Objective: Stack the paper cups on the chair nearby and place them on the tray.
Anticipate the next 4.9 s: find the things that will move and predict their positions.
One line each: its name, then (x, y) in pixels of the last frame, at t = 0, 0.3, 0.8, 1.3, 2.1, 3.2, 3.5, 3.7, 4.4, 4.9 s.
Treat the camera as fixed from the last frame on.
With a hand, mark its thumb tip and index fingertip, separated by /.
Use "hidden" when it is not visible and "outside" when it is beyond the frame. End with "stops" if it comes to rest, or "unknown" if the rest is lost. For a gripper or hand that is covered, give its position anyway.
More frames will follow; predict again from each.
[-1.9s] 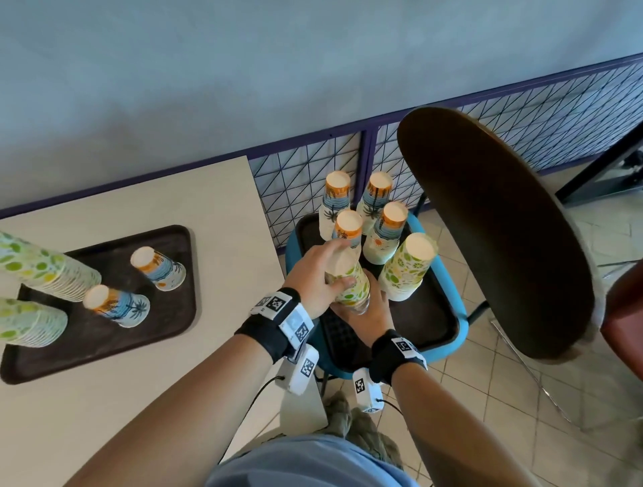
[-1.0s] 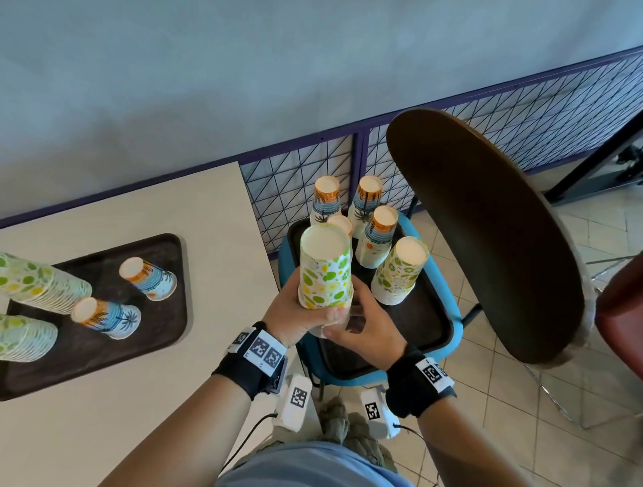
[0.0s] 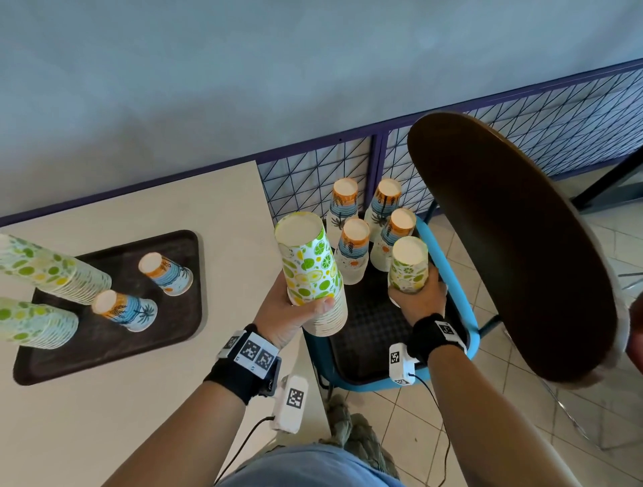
stack of green citrus-print paper cups: (311, 273) (282, 274) (41, 328) outside outside outside stops
stack of green citrus-print paper cups: (408, 271) (390, 291) (175, 273) outside outside outside stops
stack of beach sun-print paper cups: (353, 251) (353, 251) (353, 251) (353, 251) (353, 251) (353, 251) (353, 251) (363, 249) (339, 258) (338, 263)
left hand: (329, 304)/(323, 272) (302, 303)/(296, 270) (66, 348)/(72, 315) outside outside (235, 289)/(220, 250) (341, 255)/(339, 209) (364, 252)/(363, 209) (341, 249)/(333, 214) (354, 280)/(344, 252)
right hand: (388, 287)/(423, 263) (366, 313)/(392, 286) (164, 316)/(180, 282) outside outside/(25, 236) (335, 300)/(358, 286) (340, 273)/(372, 248) (340, 273)/(366, 244) (325, 277)/(343, 251) (328, 288)/(338, 250)

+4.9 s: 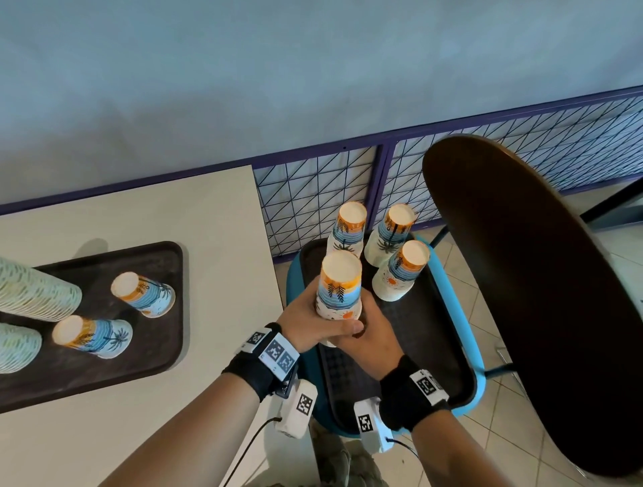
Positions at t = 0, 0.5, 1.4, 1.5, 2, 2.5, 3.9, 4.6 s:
stack of beach sun-print paper cups: (339, 294) (314, 285) (254, 317) (225, 328) (19, 330) (62, 309) (52, 327) (52, 327)
stack of beach sun-print paper cups: (400, 270) (401, 270) (362, 304) (329, 308) (119, 283) (108, 274) (106, 285) (106, 285)
left hand: (359, 327)/(347, 288) (333, 317)/(328, 287) (267, 348)/(259, 313) (235, 360)/(228, 328) (18, 360)/outside (62, 336)/(41, 303) (128, 404)/(122, 401) (342, 252)/(334, 196)
right hand: (328, 332)/(342, 288) (388, 280)/(425, 267) (339, 326)/(359, 298) (307, 333)/(323, 306) (80, 319)/(120, 280) (84, 294)/(125, 259) (222, 320)/(222, 303) (344, 267)/(370, 243)

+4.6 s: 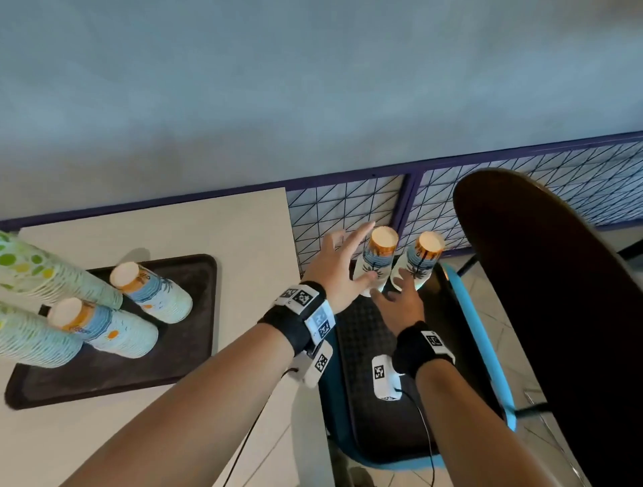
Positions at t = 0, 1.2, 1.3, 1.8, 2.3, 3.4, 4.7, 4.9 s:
stack of palm-print paper cups: (376, 260) (371, 274) (373, 270) (359, 269) (354, 270) (279, 295) (71, 303) (69, 302)
stack of palm-print paper cups: (418, 260) (418, 260) (418, 260) (418, 260) (419, 260) (398, 284) (136, 270) (135, 269)
left hand: (376, 274)/(371, 221) (389, 283)/(354, 225) (391, 291)/(353, 233) (375, 297)/(359, 267) (371, 297)/(356, 264) (298, 322)/(283, 290) (90, 325)/(78, 297) (89, 326)/(78, 294)
right hand: (374, 289)/(399, 267) (354, 298)/(372, 269) (356, 302)/(375, 268) (389, 307)/(401, 282) (397, 267)/(431, 249) (371, 292)/(395, 272) (116, 299)/(148, 267) (116, 298)/(148, 266)

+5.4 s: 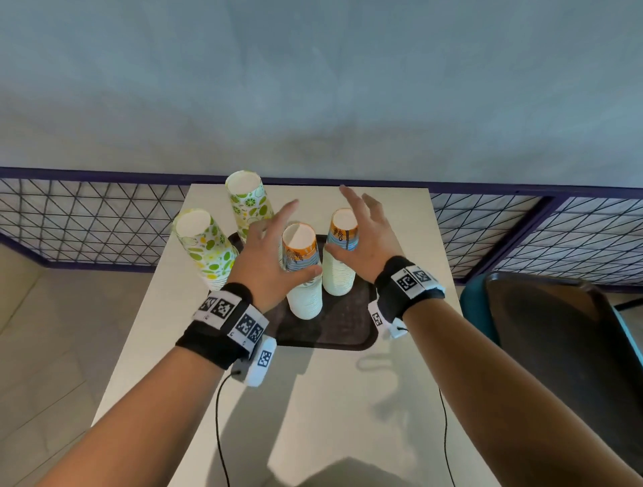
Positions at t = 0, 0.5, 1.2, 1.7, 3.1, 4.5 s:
stack of green citrus-print paper cups: (205, 243) (205, 243) (205, 243) (205, 243) (212, 242) (200, 229)
stack of green citrus-print paper cups: (249, 203) (249, 203) (249, 203) (249, 203) (250, 203) (249, 229)
stack of beach sun-print paper cups: (304, 293) (306, 292) (312, 280) (316, 285) hidden (271, 280)
stack of beach sun-print paper cups: (339, 272) (343, 273) (356, 285) stops
stack of palm-print paper cups: (300, 253) (304, 251) (311, 238) (311, 238) hidden (289, 240)
stack of palm-print paper cups: (343, 236) (345, 238) (364, 249) (357, 246) stops
tall stack of green-patterned paper cups: hidden hidden hidden hidden (248, 258) (236, 283)
short stack of blue-orange paper cups: (305, 311) (306, 310) (311, 296) (311, 294) (311, 294) (288, 297)
short stack of blue-orange paper cups: (338, 288) (342, 290) (353, 299) (352, 294) stops
left hand: (319, 269)/(294, 200) (310, 267)/(303, 218) (319, 255)/(314, 207) (324, 258)/(287, 187) (210, 254)/(208, 211) (248, 248)/(249, 185)
right hand: (330, 247)/(345, 187) (339, 251)/(333, 213) (357, 262)/(354, 221) (347, 259)/(352, 205) (233, 216)/(232, 173) (282, 233)/(291, 186)

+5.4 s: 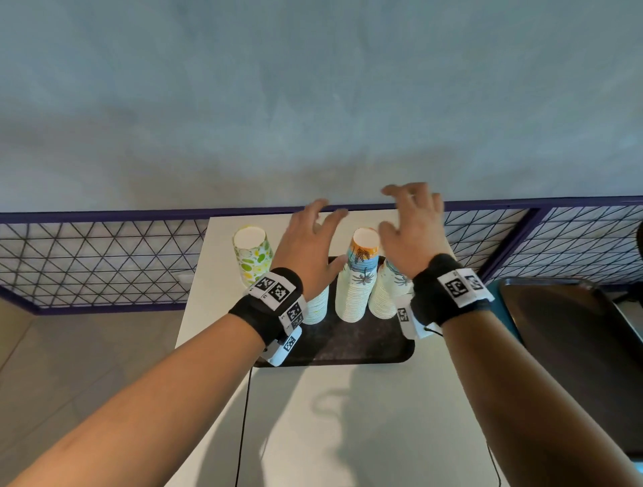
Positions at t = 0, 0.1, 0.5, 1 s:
left hand: (347, 254)/(342, 209) (356, 256)/(362, 219) (361, 258)/(376, 231) (356, 257)/(365, 232)
right hand: (389, 225)/(387, 190) (413, 229)/(410, 197) (398, 271)/(389, 238) (394, 270)/(390, 229)

